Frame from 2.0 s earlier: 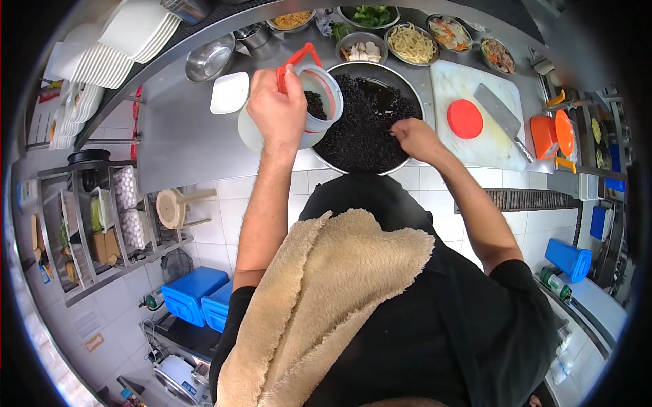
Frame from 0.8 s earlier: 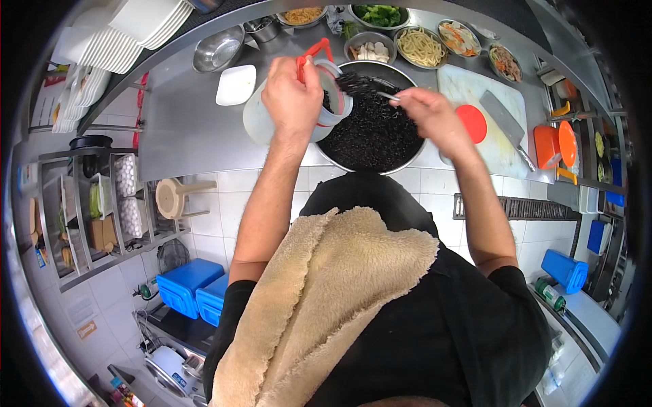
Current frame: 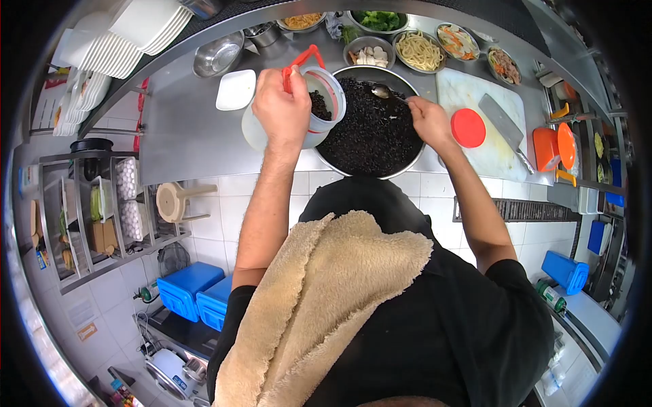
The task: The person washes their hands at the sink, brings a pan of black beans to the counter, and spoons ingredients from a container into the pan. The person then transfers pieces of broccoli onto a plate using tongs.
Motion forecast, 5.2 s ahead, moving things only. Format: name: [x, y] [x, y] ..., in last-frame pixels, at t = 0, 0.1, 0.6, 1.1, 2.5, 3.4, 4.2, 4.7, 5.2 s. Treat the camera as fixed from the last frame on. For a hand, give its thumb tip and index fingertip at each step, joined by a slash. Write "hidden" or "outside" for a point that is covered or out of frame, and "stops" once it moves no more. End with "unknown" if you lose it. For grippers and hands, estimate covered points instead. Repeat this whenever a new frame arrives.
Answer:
clear plastic jar with red handle: [307, 109] [308, 108] [308, 110] [309, 110] [304, 111] [305, 111] [300, 114] [273, 119] [283, 110]
metal spoon: [391, 96] [389, 103] [380, 119] [401, 100] [391, 102] [398, 110] [333, 116] [384, 90] [382, 100]
left hand: [297, 72]/[290, 83] [297, 72]/[291, 83] [296, 72]/[290, 84] [302, 70]/[296, 81] [293, 75]/[288, 86] [298, 73]/[291, 83] [293, 74]/[288, 83] [280, 77]/[276, 85] [278, 74]/[276, 85]
right hand: [411, 105]/[407, 101] [402, 110]/[397, 107] [388, 120]/[382, 124] [419, 103]/[411, 107] [400, 109]/[397, 110] [413, 110]/[406, 115] [364, 129]/[352, 118] [397, 86]/[394, 85] [390, 99]/[392, 102]

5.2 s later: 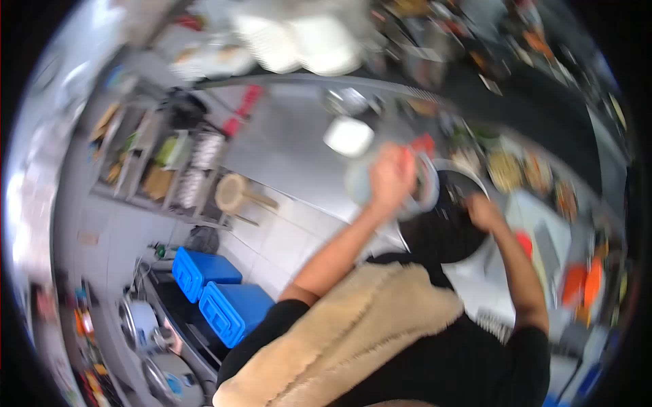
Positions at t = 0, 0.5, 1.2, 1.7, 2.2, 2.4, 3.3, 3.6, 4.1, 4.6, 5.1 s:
clear plastic jar with red handle: [399, 183] [405, 187] [405, 186] [384, 184] [366, 186] [365, 183] [320, 171] stops
metal spoon: [464, 203] [459, 217] [472, 194] [397, 185] [375, 182] [380, 178] [429, 185] stops
large metal pan of black beans: [443, 214] [443, 214] [443, 214] [443, 214] [443, 214] [443, 214] [442, 217] [426, 202] [405, 174] stops
white square plate: hidden hidden hidden hidden hidden hidden hidden hidden [180, 59] [203, 45] [176, 63]
left hand: [409, 154]/[403, 161] [415, 156]/[407, 163] [417, 156]/[408, 164] [359, 151]/[364, 154] [325, 170]/[334, 171] [325, 166]/[333, 166] [279, 164]/[285, 166] [278, 164]/[285, 168] [202, 86]/[199, 92] [195, 59]/[193, 63] [157, 84]/[161, 85]
right hand: [470, 206]/[469, 209] [467, 219]/[462, 221] [488, 203]/[480, 205] [415, 207]/[409, 191] [386, 204]/[381, 192] [396, 197]/[392, 188] [482, 242]/[478, 243] [464, 226]/[462, 227] [439, 199]/[435, 203] [470, 209]/[466, 214] unknown

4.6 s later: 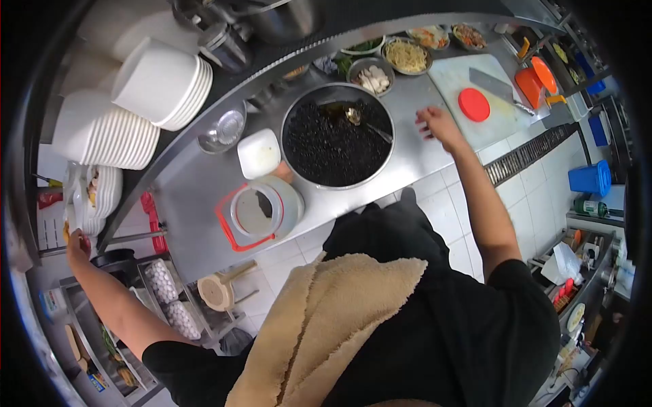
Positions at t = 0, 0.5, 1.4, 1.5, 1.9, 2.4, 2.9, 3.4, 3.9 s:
white square plate: [71, 209] [68, 247] [434, 107] [435, 91] [402, 72] [386, 67] [383, 74] [391, 67] [387, 70]
metal tongs: hidden hidden [405, 42] [406, 37] [374, 37] [394, 48] [374, 33] [397, 53] [414, 60]
left hand: [78, 227]/[79, 232] [74, 282]/[77, 278] [402, 144]/[402, 138] [417, 114]/[404, 108] [402, 83]/[379, 80] [387, 73]/[372, 72] [388, 81]/[365, 80] [400, 76]/[373, 71] [394, 78]/[371, 76]

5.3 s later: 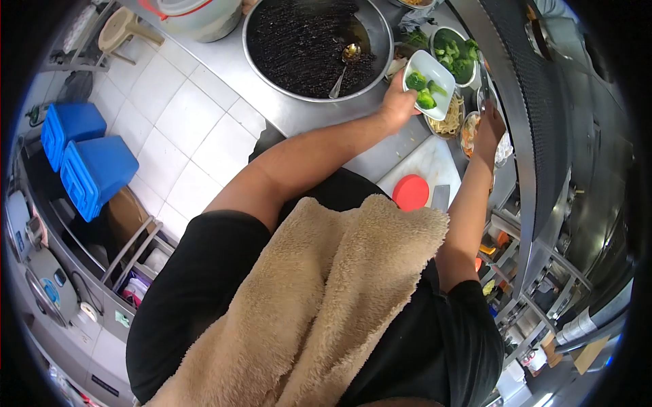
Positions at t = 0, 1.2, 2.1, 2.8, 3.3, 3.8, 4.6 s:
white square plate: [429, 84] [425, 84] [423, 85] [431, 92] [426, 87] [417, 121] [382, 132]
metal tongs: [486, 79] [451, 110] [461, 62] [466, 133] [458, 133] [446, 171] [400, 176]
broccoli floret: hidden hidden hidden [437, 104] [437, 98] [438, 134] [401, 149]
broccoli floret: hidden [425, 73] [423, 75] [434, 81] [427, 75] [423, 112] [398, 138]
left hand: [418, 96]/[415, 70] [416, 99]/[411, 72] [412, 98]/[407, 74] [417, 103]/[419, 77] [416, 102]/[414, 73] [404, 133]/[407, 110] [391, 194]/[377, 177]
right hand: [488, 101]/[483, 103] [458, 140]/[460, 140] [470, 74]/[477, 72] [484, 163]/[478, 163] [473, 165]/[477, 160] [450, 201]/[441, 195] [383, 205]/[376, 197]

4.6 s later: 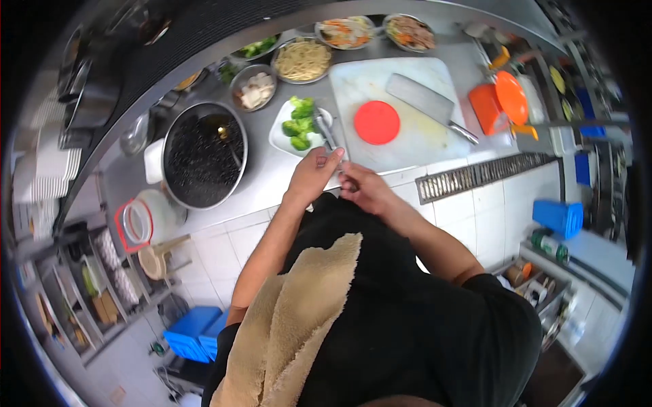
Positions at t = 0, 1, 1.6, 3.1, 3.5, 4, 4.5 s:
metal tongs: [327, 135] [302, 150] [293, 133] [300, 149] [302, 138] [339, 139] [346, 128]
steel cleaver: [426, 102] [425, 101] [424, 104] [358, 147] [380, 143] [417, 151] [402, 151]
round red lid: [377, 122] [377, 122] [377, 122] [377, 122] [378, 121] [404, 109] [405, 109]
broccoli floret: [303, 107] [303, 107] [303, 107] [318, 136] [323, 117] [360, 124] [365, 122]
left hand: [336, 153]/[325, 155] [301, 172]/[282, 162] [288, 146]/[288, 123] [297, 165]/[292, 176] [303, 153]/[294, 147] [335, 151]/[326, 139] [340, 139]/[336, 127]
right hand: [346, 165]/[338, 167] [452, 133]/[456, 114] [451, 135]/[453, 118] [396, 183]/[396, 174] [408, 185]/[410, 178] [435, 189]/[437, 183] [431, 187]/[433, 179]

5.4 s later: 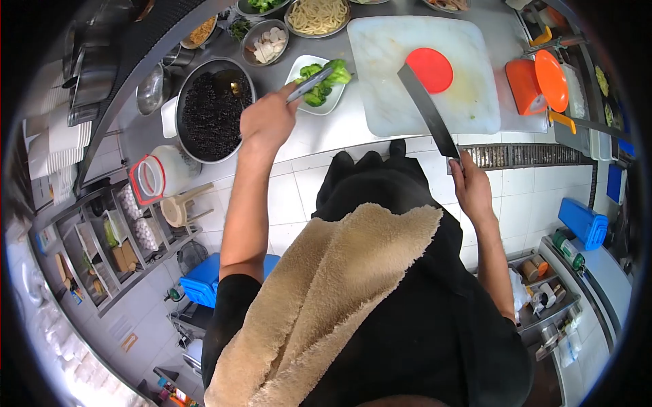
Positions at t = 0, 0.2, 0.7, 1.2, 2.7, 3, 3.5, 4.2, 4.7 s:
metal tongs: [310, 83] [299, 97] [291, 71] [288, 61] [348, 68] [355, 67] [358, 63] [355, 63] [359, 71]
steel cleaver: [429, 113] [417, 111] [412, 118] [427, 115] [413, 107] [408, 109] [408, 105] [442, 110] [466, 73]
broccoli floret: [337, 72] [318, 93] [326, 95] [326, 95] [326, 95] [326, 95] [326, 95] [326, 95] hidden
broccoli floret: [312, 71] [312, 71] [315, 74] [318, 72] [378, 71] stops
left hand: [297, 102]/[293, 86] [284, 113]/[280, 96] [282, 80]/[276, 73] [278, 71]/[271, 64] [345, 77]/[328, 72] [350, 75]/[338, 73] [354, 68]/[340, 68] [348, 73]/[337, 69] [355, 81]/[347, 68]
right hand: [454, 162]/[457, 158] [444, 158]/[447, 152] [440, 163]/[442, 157] [449, 161]/[452, 159] [432, 156]/[438, 153] [433, 153]/[439, 147] [429, 148]/[436, 142] [453, 161]/[461, 158] [477, 113]/[485, 106]

